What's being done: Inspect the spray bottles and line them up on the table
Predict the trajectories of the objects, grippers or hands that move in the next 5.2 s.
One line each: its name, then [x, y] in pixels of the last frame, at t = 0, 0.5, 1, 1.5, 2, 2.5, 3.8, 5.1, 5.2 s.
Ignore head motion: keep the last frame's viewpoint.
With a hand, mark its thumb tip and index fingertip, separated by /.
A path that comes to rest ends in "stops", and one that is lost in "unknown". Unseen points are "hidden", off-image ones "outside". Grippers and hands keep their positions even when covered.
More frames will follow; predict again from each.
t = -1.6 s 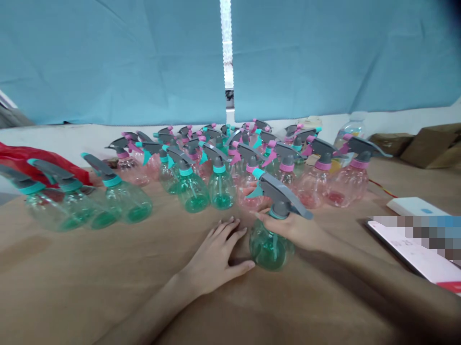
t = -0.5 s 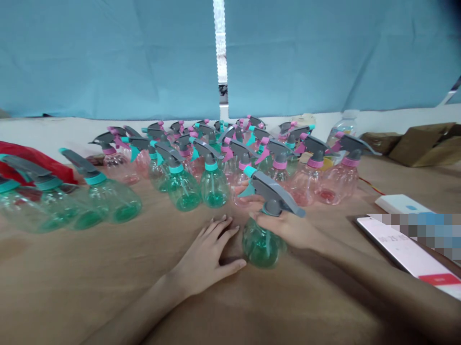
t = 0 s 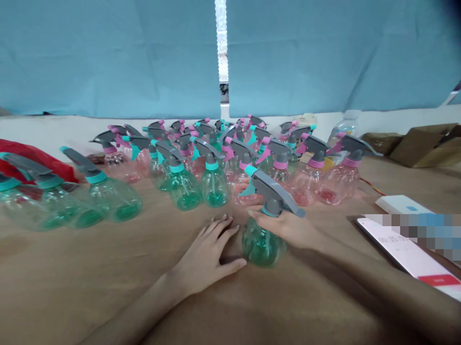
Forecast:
green spray bottle with grey trigger head: [266, 223] [255, 226] [245, 228] [163, 232] [136, 211] [143, 194] [147, 183] stops
green spray bottle with grey trigger head: [181, 179] [181, 179] [181, 179] [181, 179] [181, 179] [181, 179] [180, 184] [249, 247] [257, 239]
left hand: [244, 263]/[238, 228] [245, 264]/[240, 228] [246, 279]/[233, 223] [170, 270]/[163, 232] [135, 247]/[121, 213] [124, 244]/[125, 227] [128, 248]/[133, 236] [250, 292]/[240, 233] [259, 287]/[250, 228]

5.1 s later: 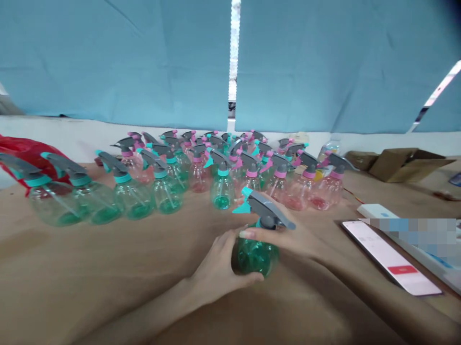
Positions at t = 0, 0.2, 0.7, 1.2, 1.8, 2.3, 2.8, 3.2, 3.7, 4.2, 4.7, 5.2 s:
green spray bottle with grey trigger head: [259, 237] [266, 230] [262, 213] [262, 210] [261, 207] [262, 207] [262, 207] [262, 206] [262, 206] stops
left hand: [258, 276]/[250, 228] [266, 272]/[257, 224] [248, 260]/[244, 219] [245, 257]/[241, 224] [244, 253]/[240, 227] stops
right hand: [245, 231]/[243, 209] [250, 217]/[247, 205] [246, 200]/[244, 194] unknown

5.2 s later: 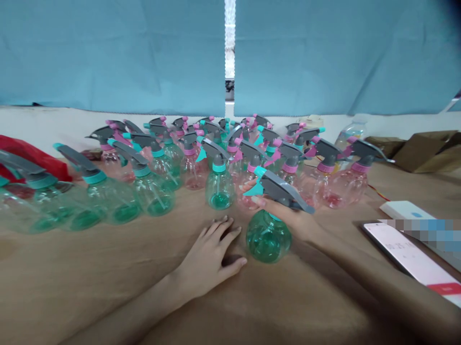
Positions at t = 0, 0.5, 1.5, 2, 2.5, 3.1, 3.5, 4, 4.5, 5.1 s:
right hand: [254, 200]/[248, 188] [254, 201]/[248, 188] [255, 202]/[249, 196] [258, 204]/[254, 190] [257, 203]/[254, 192] [257, 203]/[253, 188] [257, 203]/[252, 189] [256, 203]/[250, 187] [259, 206]/[255, 196] [254, 204]/[248, 189]

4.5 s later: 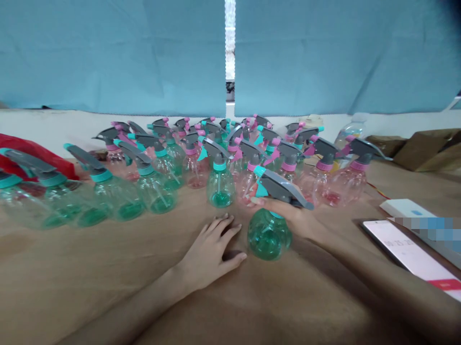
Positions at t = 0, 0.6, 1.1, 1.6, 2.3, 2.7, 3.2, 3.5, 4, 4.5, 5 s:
green spray bottle with grey trigger head: [272, 215] [272, 214] [271, 214] [272, 214] [270, 216] [272, 217] [261, 217] [235, 225] [180, 210] [187, 186] [187, 181]
right hand: [257, 201]/[253, 193] [253, 200]/[247, 186] [254, 199]/[249, 183] [255, 200]/[248, 190] [254, 200]/[249, 195] [255, 200]/[249, 190] [244, 201]/[236, 188] [209, 207]/[210, 200] [167, 215]/[172, 176] [203, 160]/[217, 147] [210, 154]/[223, 159]

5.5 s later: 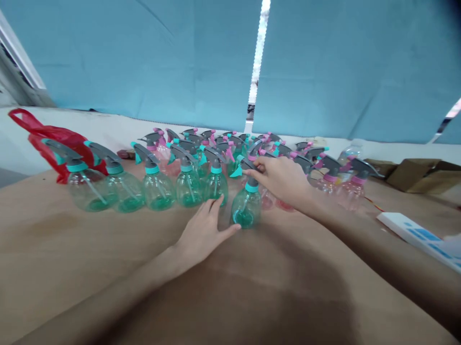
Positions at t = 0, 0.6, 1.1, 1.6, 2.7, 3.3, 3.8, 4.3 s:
green spray bottle with grey trigger head: [249, 196] [290, 225] [293, 223] [290, 215] hidden [288, 215] stops
left hand: [238, 225]/[225, 197] [300, 264]/[284, 217] [295, 267]/[279, 219] [278, 263]/[264, 225] [272, 252]/[262, 227] [270, 249]/[260, 222] stops
right hand: [247, 170]/[257, 178] [299, 228]/[292, 203] [293, 202]/[291, 195] [284, 194]/[279, 189] unknown

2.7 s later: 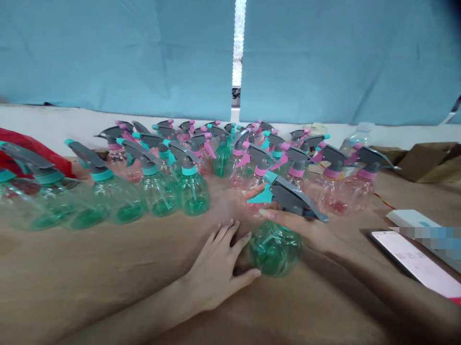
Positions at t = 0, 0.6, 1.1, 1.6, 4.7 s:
left hand: [259, 276]/[249, 239] [257, 271]/[246, 233] [257, 272]/[247, 234] [256, 269]/[247, 233] [252, 264]/[247, 233]

